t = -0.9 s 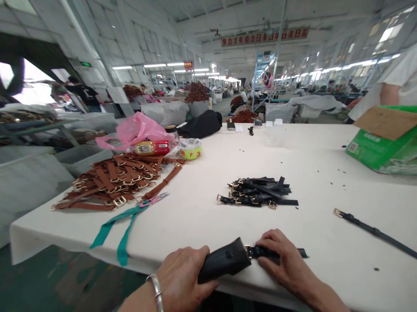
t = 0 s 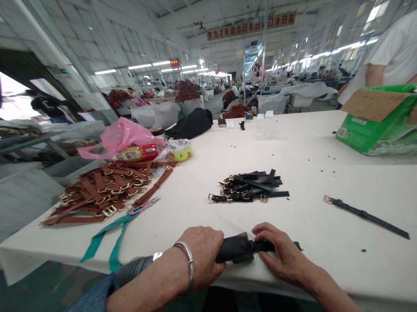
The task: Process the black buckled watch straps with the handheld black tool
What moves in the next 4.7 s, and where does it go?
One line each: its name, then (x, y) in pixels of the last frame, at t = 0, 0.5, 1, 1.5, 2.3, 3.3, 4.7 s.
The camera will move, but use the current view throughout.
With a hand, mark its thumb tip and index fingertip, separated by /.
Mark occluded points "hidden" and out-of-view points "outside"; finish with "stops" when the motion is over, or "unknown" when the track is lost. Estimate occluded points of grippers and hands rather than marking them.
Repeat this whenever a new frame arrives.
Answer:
black handheld electric trimmer: (231, 249) (231, 249) (230, 248) (228, 250) (243, 251) (245, 251) (231, 229)
black strap with gold buckle: (268, 246) (270, 247) (270, 250) (270, 250) (276, 250) (275, 251) (271, 250)
left hand: (220, 263)/(217, 254) (219, 262)/(216, 254) (219, 260)/(215, 251) (217, 263)/(213, 255) (231, 266)/(229, 253) (234, 269)/(229, 255) (224, 244)/(216, 239)
right hand: (267, 254)/(257, 247) (268, 254)/(258, 247) (270, 255)/(262, 249) stops

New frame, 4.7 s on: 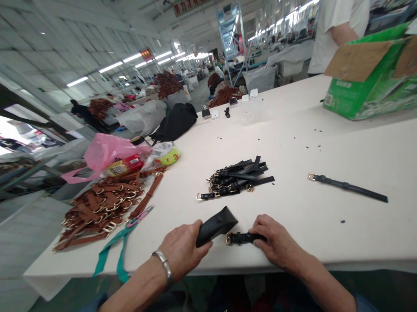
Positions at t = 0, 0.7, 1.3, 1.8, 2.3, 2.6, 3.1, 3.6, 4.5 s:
black handheld electric trimmer: (216, 227) (222, 229) (218, 235) (210, 242) (206, 250) (215, 257) (217, 252) (218, 253) (192, 243)
black strap with gold buckle: (257, 237) (258, 237) (260, 237) (254, 239) (252, 240) (255, 245) (257, 242) (257, 242) (263, 230)
left hand: (209, 244)/(202, 239) (212, 246)/(207, 241) (211, 252)/(206, 246) (202, 261)/(200, 254) (195, 270)/(193, 262) (202, 277)/(201, 266) (208, 268)/(205, 259) (208, 270)/(205, 259) (187, 260)/(184, 254)
right hand: (258, 241)/(249, 237) (258, 242)/(251, 238) (258, 243)/(249, 236) (255, 245)/(251, 240) (253, 246)/(242, 244) (254, 248)/(245, 244) (258, 247)/(252, 243) (259, 247)/(252, 244) (264, 233)/(257, 222)

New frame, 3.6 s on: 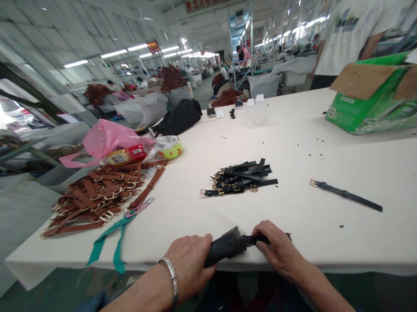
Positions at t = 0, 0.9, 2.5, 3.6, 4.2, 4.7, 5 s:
black handheld electric trimmer: (224, 247) (195, 237) hidden (208, 241) (220, 237) (224, 238) (208, 235)
black strap with gold buckle: (263, 239) (268, 228) (346, 195) stops
black strap with gold buckle: (224, 192) (224, 192) (243, 231) (248, 233) (250, 233) (250, 232) (247, 233)
left hand: (215, 261)/(211, 252) (191, 252)/(187, 247) unknown
right hand: (263, 245)/(257, 241) (268, 232)/(262, 221) (237, 239)/(227, 235) (247, 239)/(233, 218) (249, 239)/(236, 216) stops

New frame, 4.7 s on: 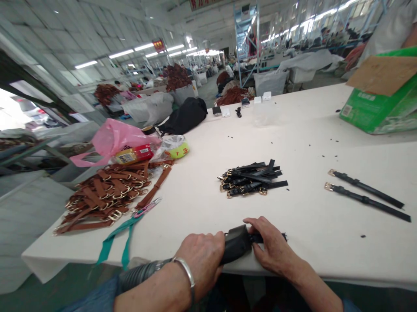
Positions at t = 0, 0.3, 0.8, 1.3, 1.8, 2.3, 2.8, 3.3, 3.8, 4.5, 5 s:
black handheld electric trimmer: (233, 244) (217, 240) (226, 242) (227, 240) (218, 246) (219, 237) (200, 241) (212, 259) (208, 254) (211, 265) (214, 249)
black strap with gold buckle: (260, 237) (256, 239) (259, 238) (258, 238) (258, 239) (255, 239) (254, 239) (257, 245) stops
left hand: (214, 262)/(216, 249) (206, 259)/(204, 248) (213, 259)/(211, 248) (219, 256)/(215, 245) (208, 262)/(203, 252) (211, 251)/(204, 245) (191, 260)/(185, 255) (203, 277)/(198, 267) (199, 273)/(195, 266) (200, 284)/(197, 273) (207, 268)/(202, 261)
right hand: (259, 245)/(246, 221) (260, 245)/(246, 223) (260, 246)/(247, 224) (260, 245)/(247, 225) (260, 245)/(247, 225) (255, 244)/(245, 229) (248, 241)/(244, 243) (252, 250)/(249, 255) (248, 249)/(243, 249) (250, 239)/(249, 244) (257, 250)/(244, 240)

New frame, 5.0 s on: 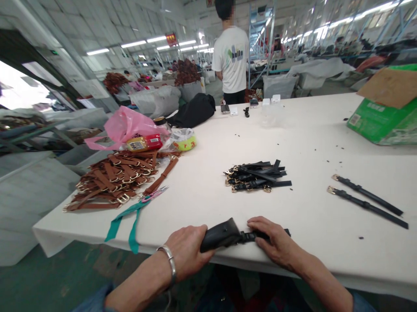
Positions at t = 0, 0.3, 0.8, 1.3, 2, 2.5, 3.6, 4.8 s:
black handheld electric trimmer: (220, 236) (225, 238) (231, 229) (243, 230) (236, 223) (239, 230) (221, 232) (224, 237)
black strap with gold buckle: (261, 235) (261, 233) (263, 235) (266, 233) (263, 235) (264, 234) (263, 236) (266, 245)
left hand: (214, 251)/(208, 245) (216, 253)/(210, 246) (222, 243)/(214, 236) (237, 240)/(229, 232) (228, 235)/(220, 228) (231, 246)/(222, 237) (216, 248)/(208, 243) (216, 256)/(208, 250)
right hand: (260, 241)/(249, 231) (258, 240)/(251, 235) (261, 241)/(253, 233) (263, 239)/(255, 233) (264, 239)/(255, 235) (263, 239)/(254, 234) (262, 241)/(254, 233) (263, 247)/(258, 246)

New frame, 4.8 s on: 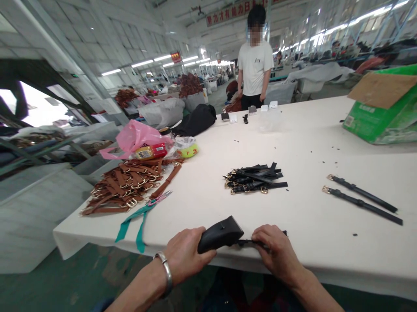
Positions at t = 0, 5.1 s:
black handheld electric trimmer: (220, 235) (229, 227)
black strap with gold buckle: (260, 243) (365, 195)
left hand: (212, 252)/(206, 247) (222, 241)/(216, 224)
right hand: (258, 244)/(252, 243) (260, 225)/(252, 221)

